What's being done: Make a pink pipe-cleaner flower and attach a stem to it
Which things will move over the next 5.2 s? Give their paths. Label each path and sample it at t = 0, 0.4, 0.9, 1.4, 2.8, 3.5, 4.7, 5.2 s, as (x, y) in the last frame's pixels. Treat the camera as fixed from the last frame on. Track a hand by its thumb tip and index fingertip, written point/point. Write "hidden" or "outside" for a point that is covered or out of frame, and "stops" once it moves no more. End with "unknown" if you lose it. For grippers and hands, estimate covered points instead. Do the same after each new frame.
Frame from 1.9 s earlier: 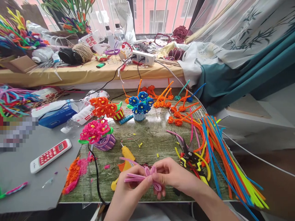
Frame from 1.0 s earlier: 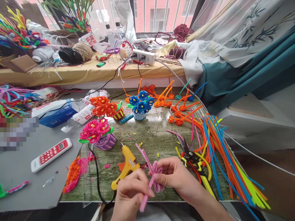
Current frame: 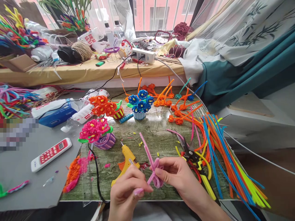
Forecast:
left hand: (143, 191)/(152, 194) (155, 187)/(150, 202) (154, 177)/(146, 196) (152, 171)/(153, 180) (152, 174)/(154, 181) (149, 199)/(156, 188) (152, 187)/(159, 185) (153, 182)/(157, 185)
right hand: (153, 178)/(151, 174) (151, 180)/(149, 173) (151, 184)/(149, 173) (151, 171)/(149, 157) (152, 171)/(149, 155) (152, 183)/(147, 161) (156, 176)/(156, 153) (157, 176)/(154, 155)

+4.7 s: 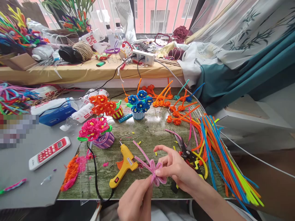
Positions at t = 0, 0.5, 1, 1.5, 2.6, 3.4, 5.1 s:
pink pipe-cleaner flower: (155, 174) (157, 172) (155, 167) (153, 167) (151, 170) (150, 168) (155, 174)
left hand: (149, 185)/(156, 182) (151, 180)/(155, 183) (145, 171)/(143, 169) (152, 180)/(150, 189) (150, 176)/(144, 191) (151, 172)/(150, 172) (155, 184)/(156, 182)
right hand: (154, 174)/(154, 152) (154, 174)/(152, 153) (154, 172)/(152, 153) (151, 170)/(150, 153) (148, 176)/(148, 152) (149, 173)/(158, 148) (156, 182)/(165, 161)

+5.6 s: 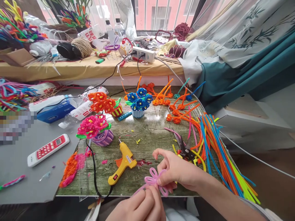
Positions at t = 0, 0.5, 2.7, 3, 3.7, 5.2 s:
pink pipe-cleaner flower: (156, 181) (154, 175) (143, 164) (137, 155) (134, 161) (142, 146)
left hand: (156, 204)/(158, 194) (151, 182)/(155, 189) unknown
right hand: (158, 186)/(155, 159) (154, 185)/(159, 156) (133, 170)/(144, 183) (134, 158)/(135, 172) (143, 164)/(138, 177) (136, 150)/(137, 163)

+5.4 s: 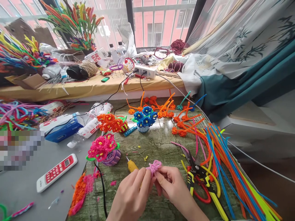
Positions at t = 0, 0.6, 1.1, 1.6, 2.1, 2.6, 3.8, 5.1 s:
pink pipe-cleaner flower: (155, 167) (151, 165) (153, 168) (154, 171) (152, 174) (153, 169) (148, 139) (151, 140)
left hand: (151, 179)/(153, 174) (150, 173)/(149, 183) (152, 177)/(152, 189) (154, 178)/(153, 188) (155, 174)/(152, 184) (153, 176)/(150, 175) (148, 143)/(149, 148) (154, 141)/(154, 147)
right hand: (152, 169)/(154, 186) (155, 173)/(151, 174) (157, 174)/(153, 177) (164, 172)/(157, 182) (162, 171)/(155, 182) (156, 168)/(155, 180) (152, 141)/(146, 143) (156, 140)/(152, 147)

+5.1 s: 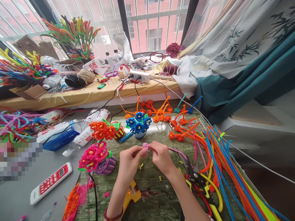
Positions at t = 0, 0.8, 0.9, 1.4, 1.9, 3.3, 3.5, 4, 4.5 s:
left hand: (146, 149)/(147, 155) (146, 146)/(147, 153) (144, 146)/(145, 150) (143, 148)/(144, 148) (146, 153)/(150, 153) (147, 152)/(149, 155) (145, 151)/(147, 154) (146, 150)/(144, 158) (144, 150)/(144, 158)
right hand: (151, 147)/(147, 154) (150, 147)/(143, 151) (149, 145)/(145, 151) (145, 146)/(144, 152) (147, 148)/(150, 157) (146, 148)/(145, 155) (147, 148)/(146, 156) (148, 150)/(145, 157) (147, 151)/(146, 159)

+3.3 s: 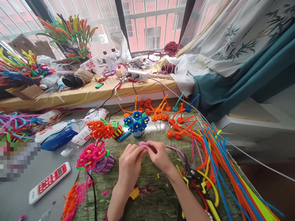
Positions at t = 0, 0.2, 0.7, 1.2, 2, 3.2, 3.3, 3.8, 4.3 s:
left hand: (144, 150)/(146, 153) (142, 149)/(145, 153) (143, 149)/(142, 157) (142, 149)/(142, 156) (136, 154)/(142, 150) (142, 153)/(144, 154) stops

